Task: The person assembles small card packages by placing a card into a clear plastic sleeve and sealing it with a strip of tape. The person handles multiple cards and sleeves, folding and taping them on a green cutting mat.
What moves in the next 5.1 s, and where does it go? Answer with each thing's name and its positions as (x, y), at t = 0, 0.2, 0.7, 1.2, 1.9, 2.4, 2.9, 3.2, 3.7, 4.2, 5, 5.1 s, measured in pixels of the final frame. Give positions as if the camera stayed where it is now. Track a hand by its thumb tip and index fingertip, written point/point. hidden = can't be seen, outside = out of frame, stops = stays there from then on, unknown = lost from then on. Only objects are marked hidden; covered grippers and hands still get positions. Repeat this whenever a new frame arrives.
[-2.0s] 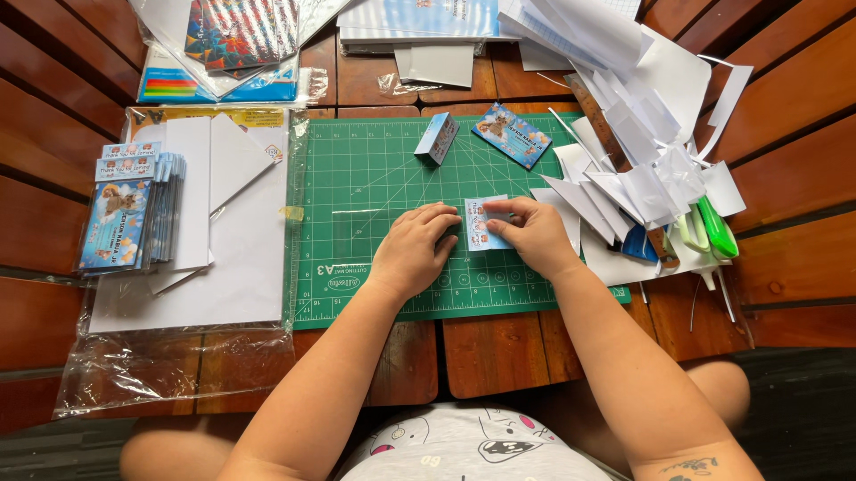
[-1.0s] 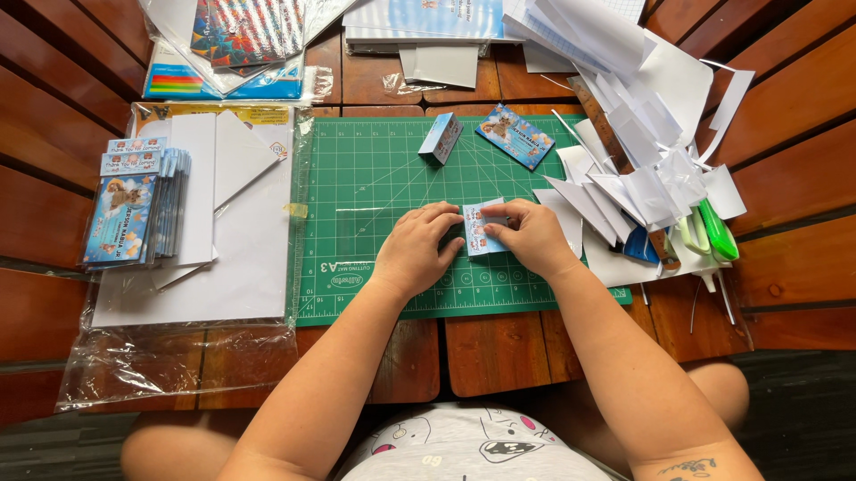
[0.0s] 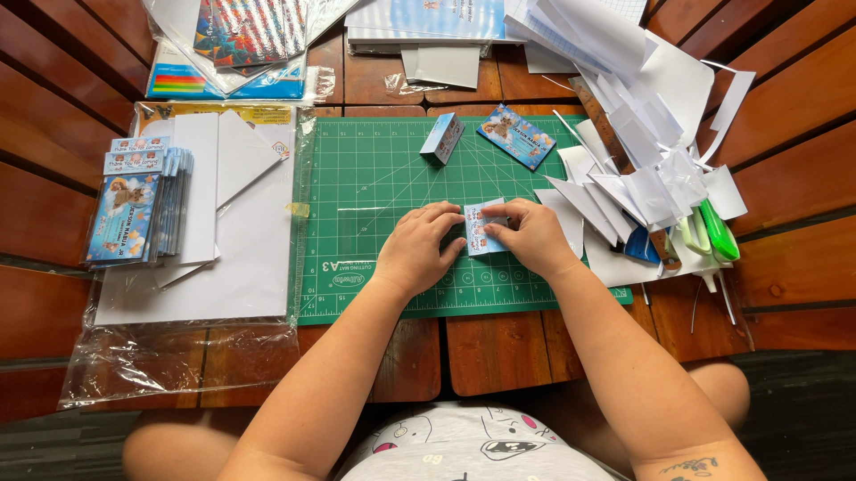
small blue printed header label: (486, 227) (486, 227) (486, 227) (485, 226) (485, 226) (485, 229) (482, 227) (466, 233) (470, 235) (480, 227) (471, 236) (469, 237)
clear plastic sleeve: (384, 234) (384, 233) (384, 234) (384, 234) (384, 234) (384, 234) (420, 247) (395, 249) (375, 254) (378, 249) (374, 251) (372, 253)
left hand: (461, 242)/(462, 220) (461, 242)/(462, 221) (462, 243)/(462, 221) (465, 246)/(464, 221) (467, 246)/(464, 219) (469, 247)/(467, 208) (389, 249)/(387, 248) (422, 221)/(427, 213) (465, 255)/(458, 222) (467, 263)/(458, 214) stops
right hand: (489, 226)/(483, 210) (489, 226)/(483, 210) (488, 226)/(483, 210) (487, 225)/(482, 210) (486, 225)/(481, 209) (485, 228)/(482, 213) (494, 228)/(496, 223) (473, 234)/(474, 230) (481, 228)/(480, 217) (505, 217)/(511, 228) (509, 239)/(502, 215) (493, 241)/(488, 220)

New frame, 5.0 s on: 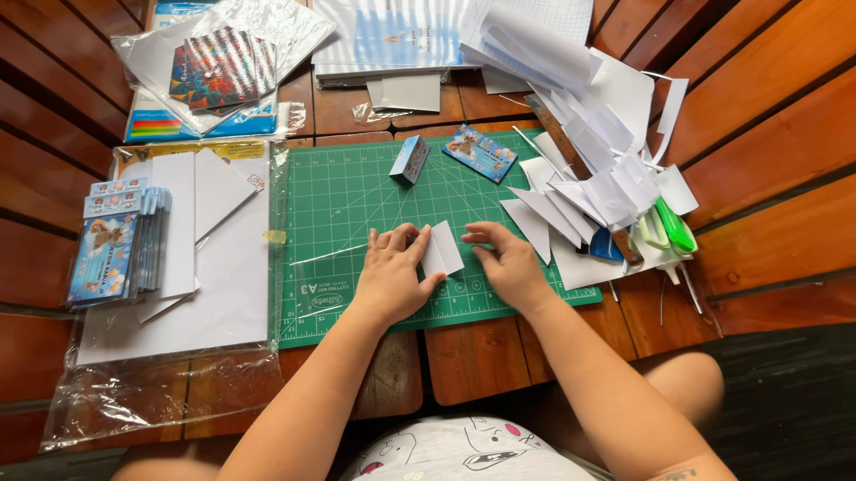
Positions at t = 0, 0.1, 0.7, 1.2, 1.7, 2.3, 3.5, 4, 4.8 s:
left hand: (442, 278)/(427, 230) (441, 278)/(427, 229) (410, 256)/(402, 244) (412, 259)/(407, 248) (425, 269)/(418, 251) (428, 268)/(422, 234) (432, 274)/(423, 231) (432, 278)/(416, 234) (433, 283)/(405, 218)
right hand: (477, 249)/(467, 227) (462, 253)/(455, 233) (434, 265)/(426, 260) (433, 267)/(426, 260) (431, 266)/(425, 259) (441, 263)/(428, 247) (453, 293)/(439, 275) (433, 249)/(421, 234) (432, 265)/(416, 250)

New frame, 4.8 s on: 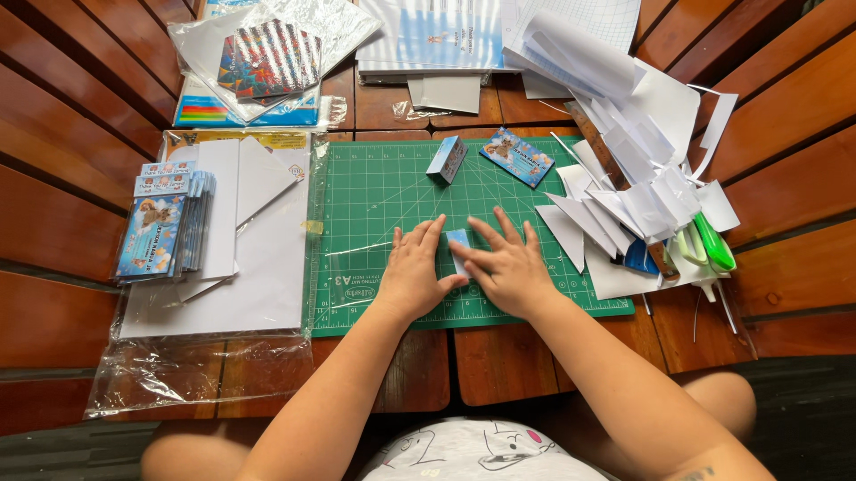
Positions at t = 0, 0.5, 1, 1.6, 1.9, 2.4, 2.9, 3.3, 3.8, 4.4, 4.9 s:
small blue printed header label: (460, 251) (455, 250) (543, 336) (367, 301) (363, 282) (362, 273) stops
clear plastic sleeve: (372, 273) (372, 275) (507, 326) (431, 280) (446, 281) (447, 276) (451, 273) stops
blue teddy bear card with black back: (516, 158) (516, 158) (516, 158) (516, 158) (516, 158) (516, 158) (513, 154) (514, 156) (514, 160) (488, 180) (458, 213)
left hand: (466, 283)/(442, 217) (457, 276)/(433, 233) (538, 337)/(538, 320) (431, 250)/(437, 215) (472, 259)/(466, 255) (470, 254)/(466, 253) (470, 253)/(466, 255) (468, 251)/(465, 255) (469, 249)/(464, 254) (470, 254)/(468, 252) (459, 230)/(455, 244)
right hand: (465, 265)/(450, 249) (481, 258)/(483, 235) (443, 285)/(446, 259) (466, 262)/(469, 251) (474, 261)/(479, 258) (505, 197)/(507, 195) (517, 176)/(528, 161) (523, 175)/(528, 158) (520, 175)/(525, 150) (509, 190)/(506, 180) (468, 237)/(468, 216)

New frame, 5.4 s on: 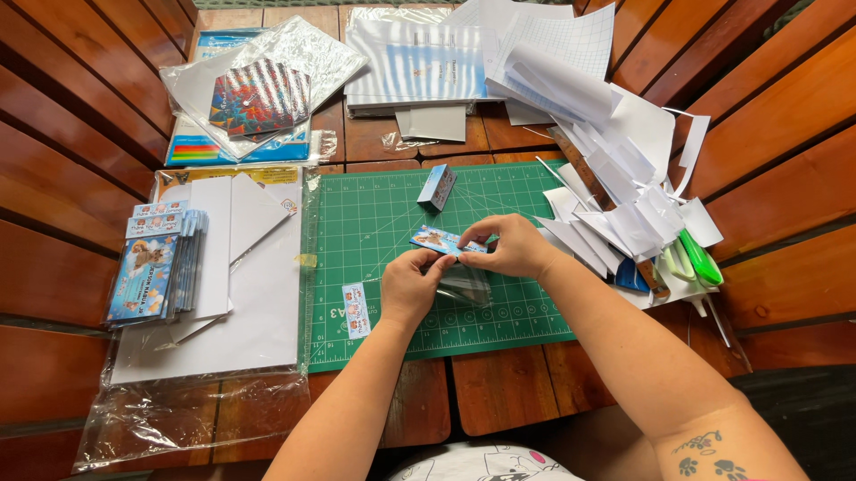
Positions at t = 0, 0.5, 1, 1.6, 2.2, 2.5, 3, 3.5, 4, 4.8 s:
small blue printed header label: (356, 310) (355, 310) (355, 310) (357, 311) (356, 308) (356, 307) (355, 308) (390, 364) (417, 367) (429, 369)
clear plastic sleeve: (445, 290) (445, 289) (444, 297) (437, 300) (432, 300) (432, 301) (430, 300) (437, 310) (441, 309) (444, 313)
blue teddy bear card with black back: (448, 243) (447, 242) (487, 218) (521, 252) (498, 271) (495, 272) (491, 274) (479, 262) (458, 284) (449, 298)
left hand: (454, 256)/(447, 263) (454, 257)/(445, 261) (465, 283)/(451, 266) (455, 268)/(451, 268) (451, 266)/(448, 260) (453, 270)/(447, 262) (452, 270)/(447, 262) (461, 287)/(456, 268) (464, 266)/(452, 255) (464, 302)/(457, 294)
right hand: (460, 260)/(461, 242) (461, 255)/(462, 245) (487, 245)/(500, 186) (542, 260)/(551, 249) (520, 274)/(524, 257) (520, 274)/(523, 255) (516, 273)/(517, 254) (506, 245)/(511, 229) (481, 264)/(476, 243) (467, 267)/(467, 257)

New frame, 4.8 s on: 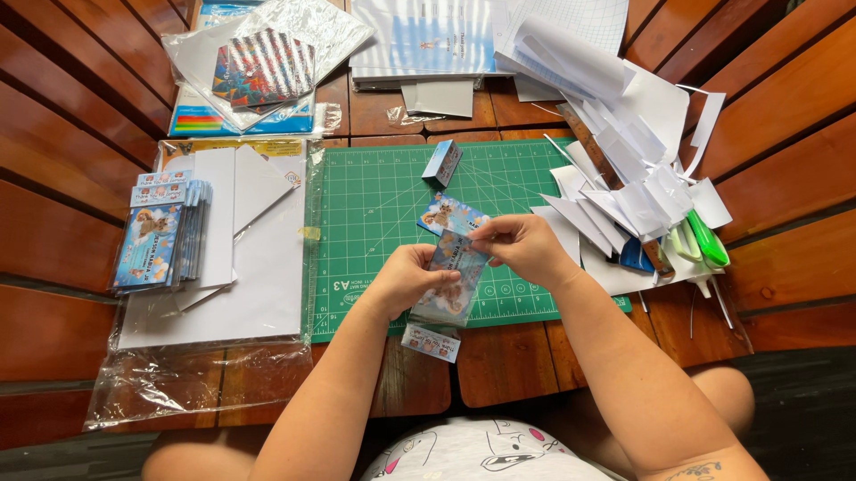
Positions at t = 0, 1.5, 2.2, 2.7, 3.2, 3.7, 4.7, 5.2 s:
small blue printed header label: (431, 343) (449, 341) (451, 341) (445, 329) (392, 177) (393, 191) (397, 180) (401, 177)
clear plastic sleeve: (447, 289) (456, 287) (458, 288) (449, 272) (414, 238) (410, 257) (416, 250) (423, 242)
blue teddy bear card with black back: (452, 274) (456, 286) (458, 287) (449, 277) (410, 227) (404, 239) (413, 235) (421, 230)
left hand: (467, 278)/(460, 270) (476, 268)/(466, 266) (473, 270)/(465, 266) (467, 260)/(458, 249) (386, 236)/(414, 230) (392, 219)/(393, 211) (394, 215)/(397, 210) (403, 213)/(408, 209)
right hand: (471, 244)/(471, 234) (470, 254)/(470, 243) (469, 254)/(467, 243) (469, 248)/(468, 229) (435, 240)/(437, 239) (458, 267)/(440, 261) (443, 275)/(452, 255) (434, 276)/(457, 237)

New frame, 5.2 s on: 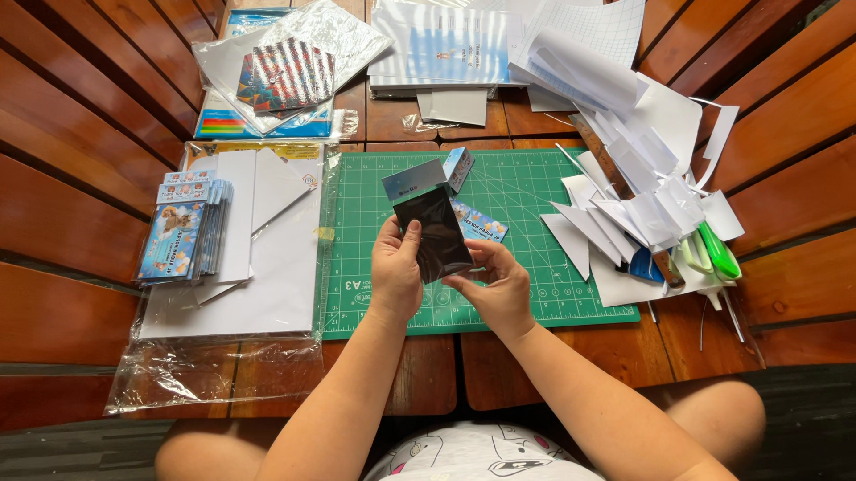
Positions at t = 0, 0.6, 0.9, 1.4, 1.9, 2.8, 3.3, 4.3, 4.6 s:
small blue printed header label: (415, 182) (403, 180) (389, 187) (428, 182) (427, 203) stops
clear plastic sleeve: (433, 246) (425, 247) (401, 252) (439, 247) (444, 262) stops
blue teddy bear card with black back: (432, 234) (422, 234) (399, 236) (436, 230) (441, 243) stops
blue teddy bear card: (479, 224) (479, 224) (457, 224) (506, 207) stops
left hand: (415, 217)/(420, 213) (405, 214)/(411, 211) (387, 217)/(387, 215) (422, 216)/(412, 204) (438, 258)/(439, 243) (425, 304)/(442, 246) (424, 304)/(440, 246) (431, 328)/(443, 289) (435, 320)/(435, 290)
right hand: (443, 279)/(467, 242) (451, 267)/(463, 237) (457, 250)/(450, 244) (461, 256)/(471, 231) (464, 269)/(464, 252) (430, 320)/(429, 318) (430, 313)/(433, 316) (659, 235)/(656, 233) (687, 237)/(684, 216)

